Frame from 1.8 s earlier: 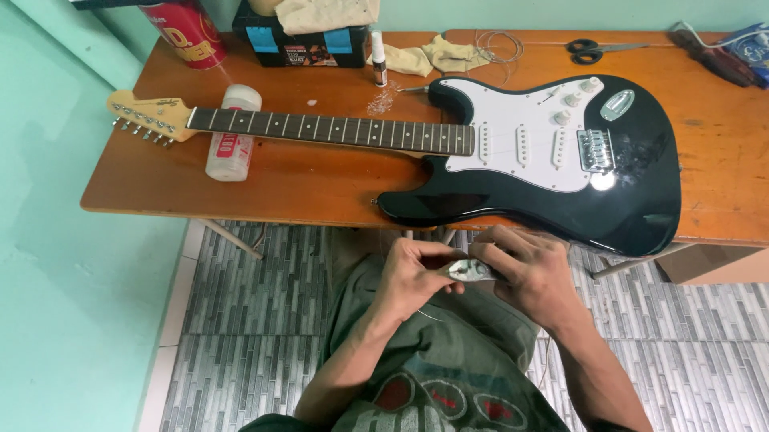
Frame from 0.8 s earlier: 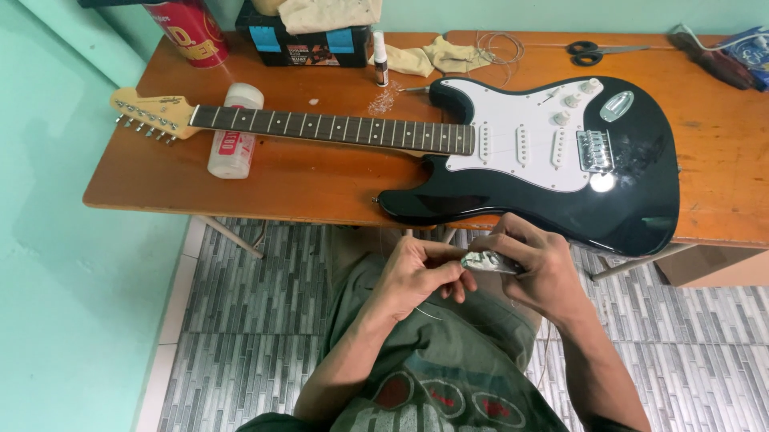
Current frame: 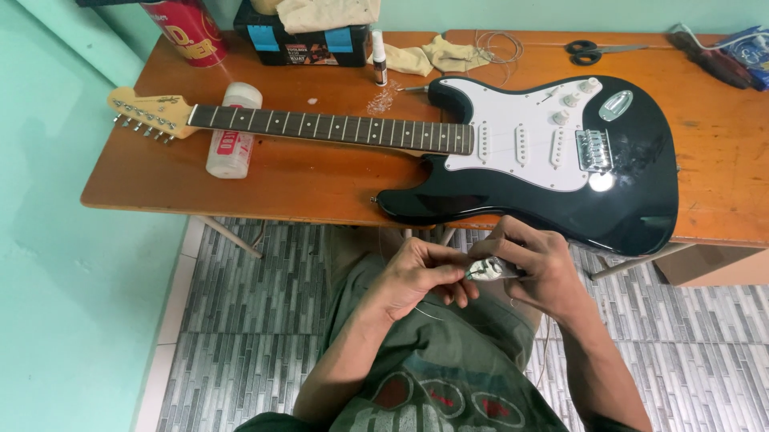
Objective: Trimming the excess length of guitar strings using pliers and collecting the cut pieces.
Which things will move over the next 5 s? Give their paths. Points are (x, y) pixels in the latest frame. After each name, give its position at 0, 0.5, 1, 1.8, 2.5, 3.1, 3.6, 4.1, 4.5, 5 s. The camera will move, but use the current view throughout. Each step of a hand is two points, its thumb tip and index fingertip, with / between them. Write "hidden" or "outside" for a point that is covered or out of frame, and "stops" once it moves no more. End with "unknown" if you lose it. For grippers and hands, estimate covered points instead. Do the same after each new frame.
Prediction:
silver metal pliers: (495, 270) (514, 245) (520, 242) (511, 254) (475, 274) (538, 234) (511, 246) (505, 234) (482, 265) (477, 269)
thin guitar string: (465, 275) (471, 259) (471, 262) (470, 263) (448, 277) (457, 243) (464, 241) (471, 248) (453, 230) (461, 230)
left hand: (460, 275)/(474, 267) (462, 267)/(475, 266) (467, 271)/(478, 273) (464, 269)/(478, 269) (462, 264)/(471, 268) (447, 246)/(460, 242) (457, 243)/(471, 231) (469, 251)/(468, 242) (447, 238)/(449, 234) (457, 237)/(456, 229)
right hand: (504, 253)/(468, 257) (475, 254)/(480, 254) (469, 254)/(474, 249) (475, 252)/(473, 251) (480, 243)/(475, 258) (505, 243)/(488, 234) (458, 250)/(464, 240) (478, 245)/(480, 256) (491, 297)/(456, 282) (491, 303)/(459, 299)

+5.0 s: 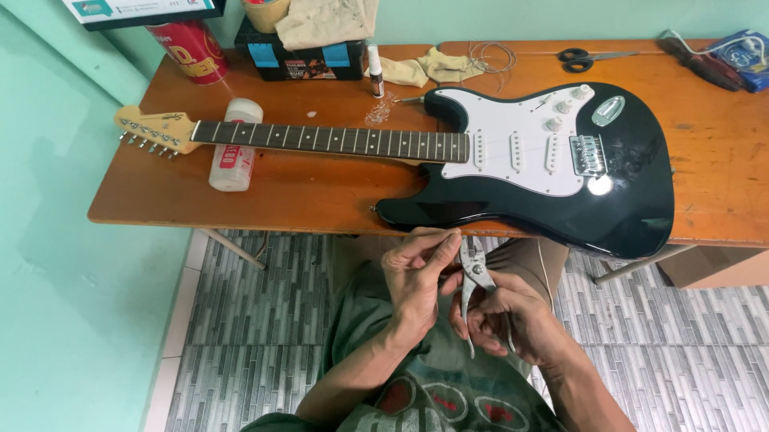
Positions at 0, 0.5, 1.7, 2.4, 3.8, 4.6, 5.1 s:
silver metal pliers: (477, 274) (481, 270) (488, 270) (486, 270) (490, 281) (493, 280) (491, 273)
thin guitar string: (460, 235) (464, 238) (466, 251) (464, 246) (467, 260) (471, 255) (469, 254)
left hand: (456, 243)/(455, 235) (460, 248)/(460, 244) (463, 262)/(454, 260) (458, 252)/(457, 247) (463, 266)/(462, 259) (462, 260)/(465, 255) (460, 257)/(462, 253)
right hand: (492, 307)/(460, 303) (491, 303)/(458, 294) (497, 298)/(484, 306) (502, 299)/(482, 303) (509, 304)/(499, 315) (514, 313)/(484, 311) (504, 290)/(503, 289)

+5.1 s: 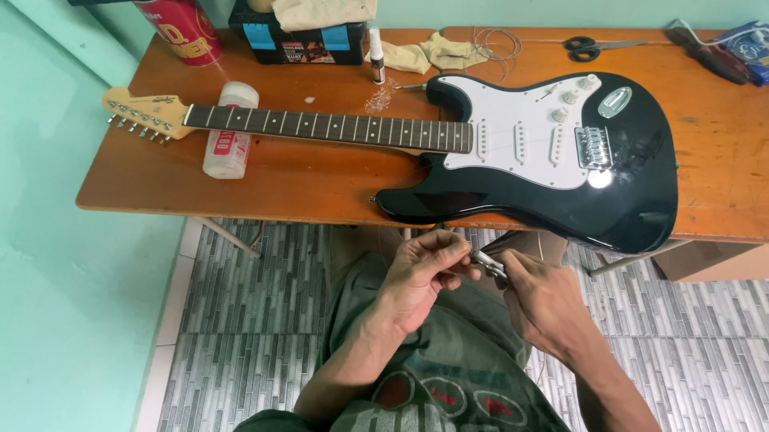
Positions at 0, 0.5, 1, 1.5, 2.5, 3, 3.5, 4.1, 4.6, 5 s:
silver metal pliers: (493, 268) (487, 262) (491, 263) (493, 266) (493, 273) (494, 279) (497, 278) (503, 265) (510, 258) (494, 282)
left hand: (462, 251)/(464, 247) (458, 246)/(462, 241) (461, 248)/(463, 245) (462, 248)/(464, 244) (461, 261)/(467, 249) (463, 270)/(467, 260) (465, 267)/(469, 260) (465, 245)/(468, 240) (466, 248)/(465, 235) (470, 249)/(469, 241)
right hand: (506, 285)/(505, 284) (504, 281)/(502, 280) (507, 286)/(507, 283) (512, 294)/(489, 288) (511, 298)/(499, 306) (516, 301)/(515, 310) (515, 298)/(508, 306) (521, 294)/(489, 296) (501, 287)/(479, 268) (515, 324)/(473, 302)

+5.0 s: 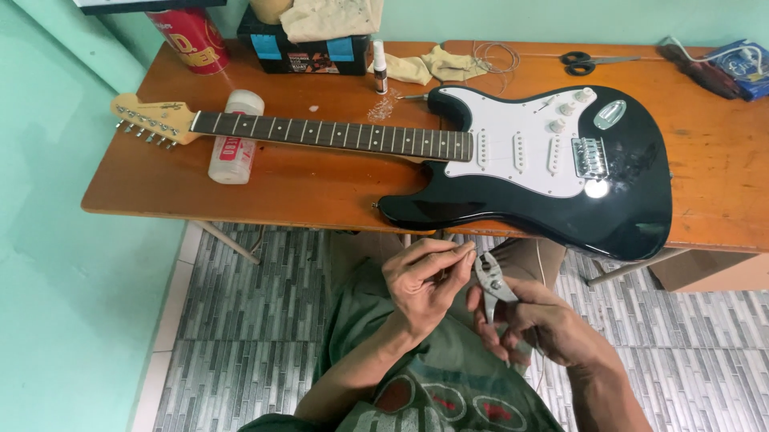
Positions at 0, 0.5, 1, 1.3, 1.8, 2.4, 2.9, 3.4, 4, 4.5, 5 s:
silver metal pliers: (495, 287) (501, 285) (504, 280) (503, 277) (500, 267) (506, 279) (503, 285) (503, 285) (504, 284) (509, 294) (507, 291)
thin guitar string: (475, 248) (478, 251) (480, 252) (481, 252) (480, 254) (476, 256) (480, 256) (478, 256) (478, 260) (482, 275) (483, 268)
left hand: (472, 254)/(471, 246) (474, 258)/(475, 251) (476, 259)/(480, 249) (475, 259)/(479, 252) (476, 262)/(477, 255) (469, 269)/(474, 256) (475, 267)/(473, 257) (477, 270)/(474, 265) (475, 273)/(473, 266) (474, 286)/(475, 277) (477, 278)/(478, 270)
right hand: (516, 328)/(475, 307) (527, 322)/(482, 307) (527, 318)/(489, 305) (515, 294)/(499, 307) (511, 272)/(502, 308) (502, 301)/(486, 292) (500, 305)/(482, 307) (496, 299)/(492, 314) (495, 302)/(501, 319) (511, 313)/(514, 332) (506, 311)/(502, 327)

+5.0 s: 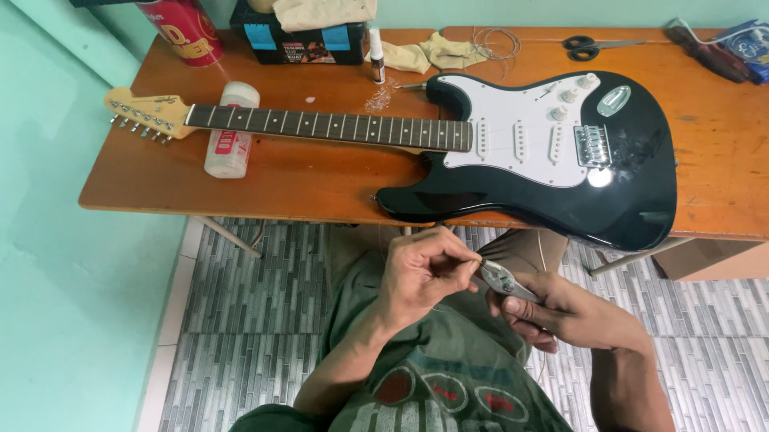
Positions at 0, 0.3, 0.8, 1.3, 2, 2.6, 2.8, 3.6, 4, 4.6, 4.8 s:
silver metal pliers: (506, 283) (504, 283) (509, 288) (509, 300) (513, 295) (513, 293) (513, 290) (508, 282) (507, 282) (506, 284) (508, 289)
right hand: (506, 304)/(501, 319) (504, 301)/(502, 318) (511, 306)/(509, 322) (513, 316)/(484, 320) (519, 311)/(494, 319) (514, 310)/(512, 326) (514, 308)/(512, 325) (510, 298)/(500, 315) (508, 297)/(487, 302) (507, 298)/(501, 315) (513, 305)/(509, 320)

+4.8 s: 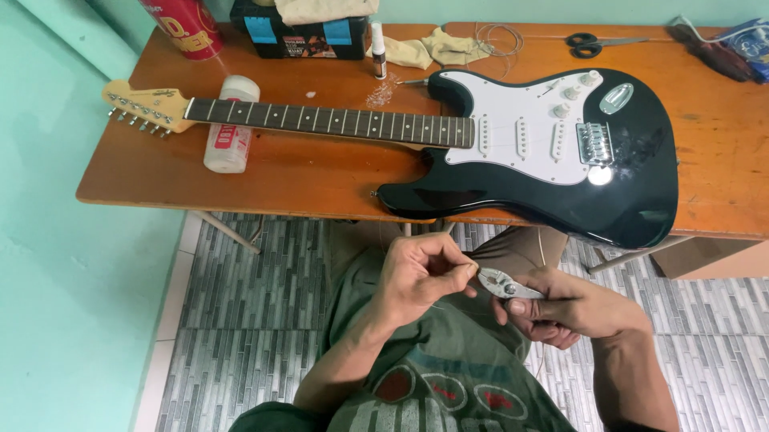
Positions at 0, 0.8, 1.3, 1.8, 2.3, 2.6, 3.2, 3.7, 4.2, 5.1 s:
left hand: (473, 277)/(470, 272) (470, 273)/(467, 268) (469, 263)/(465, 265) (467, 264)/(463, 265) (465, 267)/(461, 268) (467, 266)/(462, 266) (471, 262)/(473, 257) (469, 265)/(473, 262) (465, 269)/(470, 265) (465, 274)/(470, 272)
right hand: (513, 303)/(509, 318) (510, 301)/(507, 317) (508, 298)/(491, 306) (502, 296)/(492, 309) (501, 299)/(502, 315) (504, 297)/(502, 315) (510, 297)/(506, 312) (510, 303)/(507, 318) stops

